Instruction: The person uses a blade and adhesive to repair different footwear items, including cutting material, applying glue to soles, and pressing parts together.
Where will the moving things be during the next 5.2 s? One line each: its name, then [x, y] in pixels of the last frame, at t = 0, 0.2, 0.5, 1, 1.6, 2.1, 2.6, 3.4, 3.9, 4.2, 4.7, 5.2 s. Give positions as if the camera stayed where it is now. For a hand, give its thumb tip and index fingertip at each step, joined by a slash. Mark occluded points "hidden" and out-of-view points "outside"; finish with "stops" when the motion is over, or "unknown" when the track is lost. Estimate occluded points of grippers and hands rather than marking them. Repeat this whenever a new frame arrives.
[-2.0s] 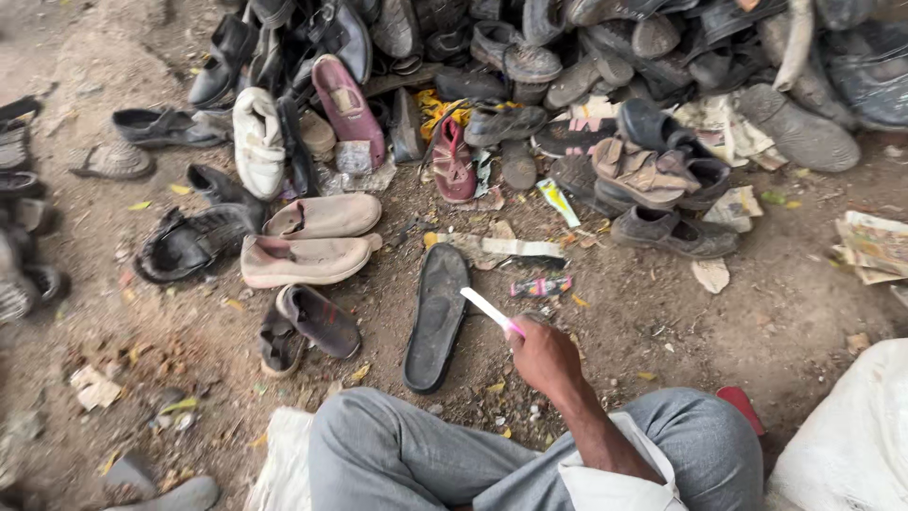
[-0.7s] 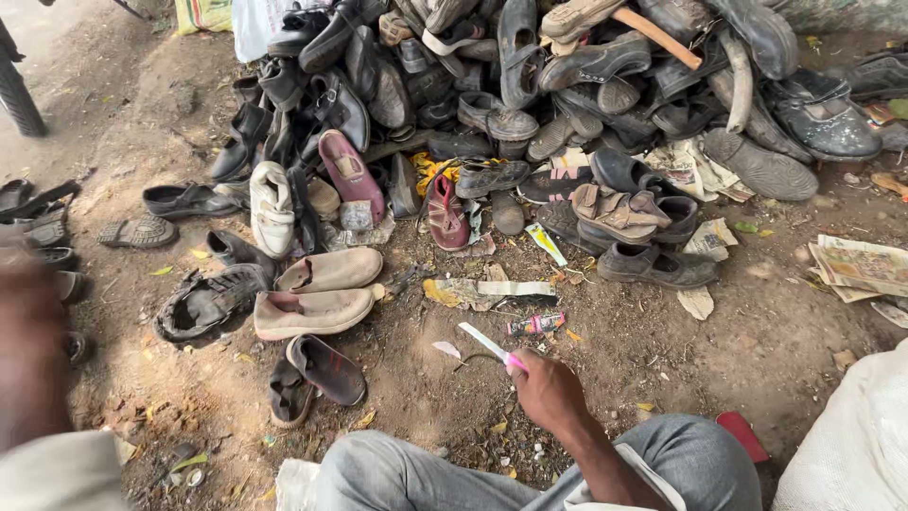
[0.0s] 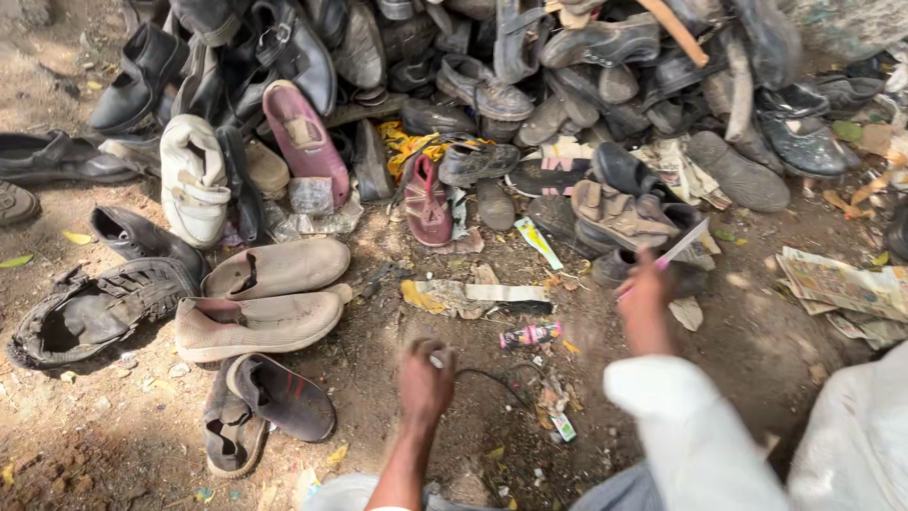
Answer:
pink-handled knife: [670, 254] [651, 241] [483, 424] [515, 379] [482, 353] [467, 355] [451, 354] [477, 372] [481, 383] [471, 383] [471, 389] [469, 401]
brown strapped sandal: [621, 216] [613, 223] [451, 355] [438, 387] [426, 375] [431, 370] [426, 370] [435, 380] [428, 378] [432, 380] [429, 377] [432, 387]
left hand: [453, 352]/[443, 348] [452, 350]/[444, 346] [443, 346]/[440, 352] [459, 362]/[425, 326] [450, 363]/[436, 342] [443, 356]/[435, 347] [442, 359]/[433, 351] [457, 367]/[451, 362] stops
right hand: [640, 250]/[637, 264] [615, 253]/[620, 257] [474, 399]/[485, 399] [512, 399]/[507, 394] [492, 377]/[491, 372] [471, 361]/[470, 354] [459, 357]/[458, 349] [494, 378]/[494, 383] [496, 391]/[501, 399] [480, 385]/[482, 391] [475, 394]/[479, 403] [475, 402]/[477, 406]

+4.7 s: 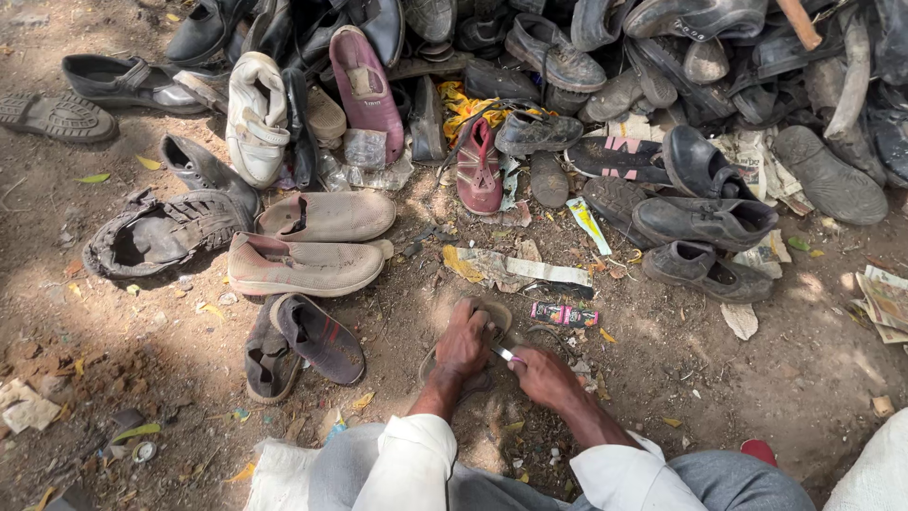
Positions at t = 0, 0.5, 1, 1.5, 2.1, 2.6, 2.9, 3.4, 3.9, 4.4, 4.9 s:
pink-handled knife: [508, 356] [505, 367] [513, 369] [520, 352] [490, 348] [492, 360] [488, 348] [490, 350] [485, 369] [486, 390] [487, 384]
left hand: [493, 326]/[488, 321] [492, 329]/[488, 323] [497, 329]/[471, 297] [475, 343]/[471, 345] [477, 346]/[472, 346] [469, 343]/[465, 334] [476, 345]/[471, 343] [481, 345]/[475, 340] [481, 343]/[477, 344] [481, 340]/[481, 342] [460, 337]/[452, 329]
right hand: [512, 362]/[515, 372] [511, 369]/[513, 373] [527, 383]/[528, 385] [533, 372]/[537, 378] [501, 366]/[491, 369] [503, 379]/[497, 381] [499, 367]/[495, 367] [494, 371]/[498, 374] [495, 387]/[493, 388] [492, 406]/[493, 409] [494, 403]/[496, 405]

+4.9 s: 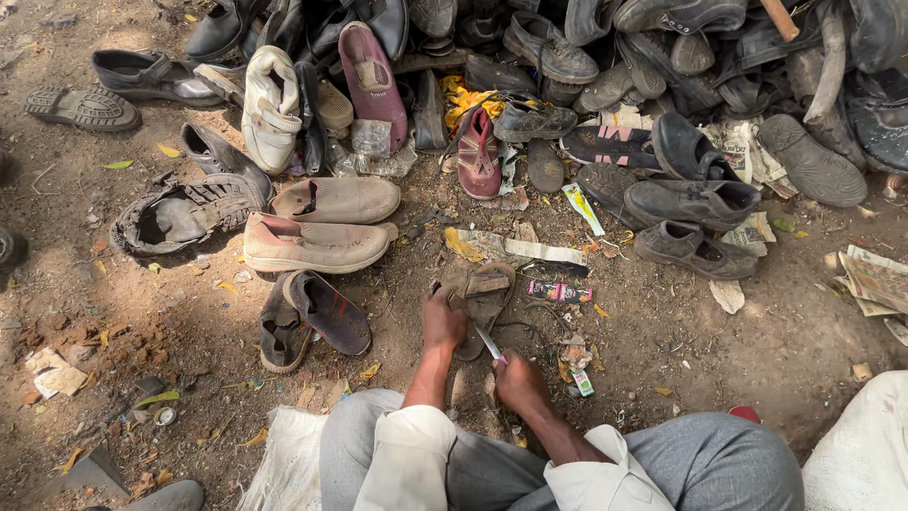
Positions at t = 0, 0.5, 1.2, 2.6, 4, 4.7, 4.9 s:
pink-handled knife: [491, 348] [492, 324] [477, 297] [481, 316] [470, 333] [545, 339] [549, 333]
brown strapped sandal: [482, 301] [480, 279] [490, 281] [502, 287] [504, 302] [494, 305] [494, 305]
brown sandal strap piece: hidden hidden hidden hidden hidden [405, 278] [384, 291]
left hand: [466, 302]/[458, 295] [456, 295]/[418, 259] [467, 298]/[465, 286] [481, 287]/[473, 278] [487, 284]/[465, 286] [426, 273]/[428, 284] [386, 282]/[385, 289]
right hand: [498, 365]/[500, 367] [497, 332]/[497, 319] [486, 310]/[478, 297] [492, 329]/[484, 312] [480, 343]/[476, 324] [566, 361]/[556, 343] [569, 354]/[561, 335]

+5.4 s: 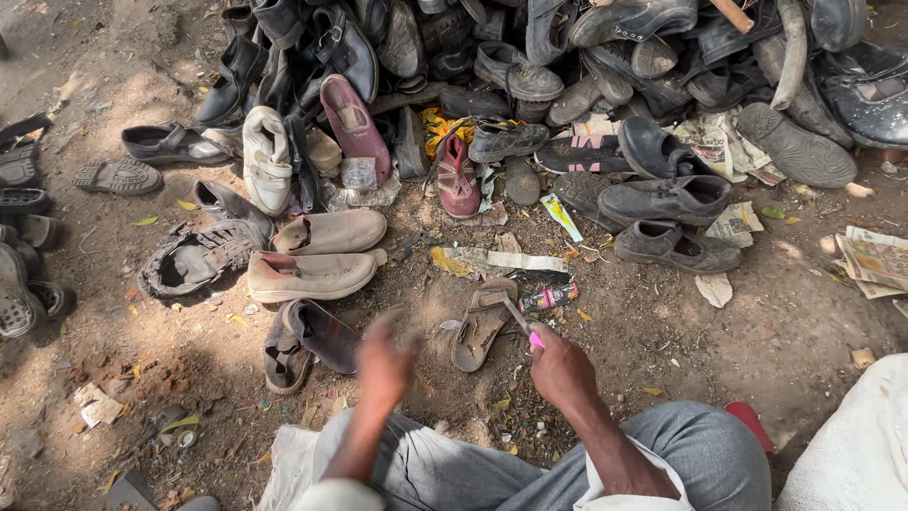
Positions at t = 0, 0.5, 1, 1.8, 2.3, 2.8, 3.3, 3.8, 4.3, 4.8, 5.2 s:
pink-handled knife: [524, 325] [528, 308] [502, 332] [473, 324] [477, 339] [487, 362] [479, 357] [475, 356] [481, 347] [469, 364] [550, 338]
brown strapped sandal: [484, 324] [472, 324] [461, 306] [470, 307] [473, 314] [480, 321] [478, 314] [474, 311] [456, 292] [477, 325] [480, 323]
left hand: [405, 339]/[392, 318] [445, 311]/[427, 310] [431, 319]/[429, 310] [463, 340]/[463, 330] [463, 333]/[464, 328] [465, 340]/[463, 336] [464, 334]/[463, 333] [462, 321]/[462, 322] [464, 319]/[463, 321] [451, 303]/[454, 304] [432, 322]/[425, 327]
right hand: [536, 350]/[535, 328] [535, 332]/[536, 310] [516, 351]/[516, 342] [488, 339]/[488, 336] [487, 350]/[491, 349] [497, 371]/[498, 370] [486, 372]/[487, 373] [485, 373]/[484, 367] [485, 359]/[484, 360] [479, 383]/[480, 380] [562, 364]/[561, 359]

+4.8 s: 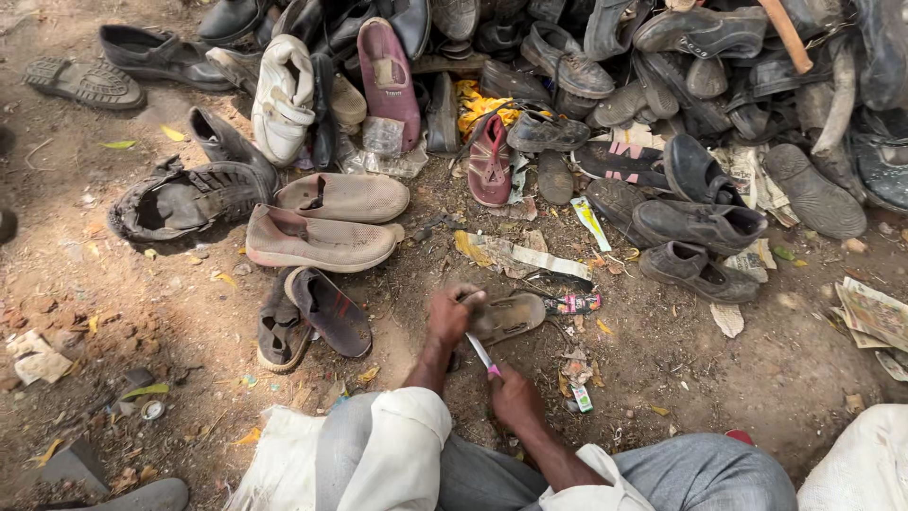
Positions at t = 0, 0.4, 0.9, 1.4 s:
pink-handled knife: [484, 356] [583, 344] [558, 321] [562, 309]
left hand: [476, 293]/[478, 293] [453, 308]/[443, 312] [453, 349]/[450, 344] [235, 423]/[204, 407]
right hand: [493, 377]/[492, 374] [594, 371]/[590, 365] [570, 346]/[569, 345] [570, 337]/[571, 330]

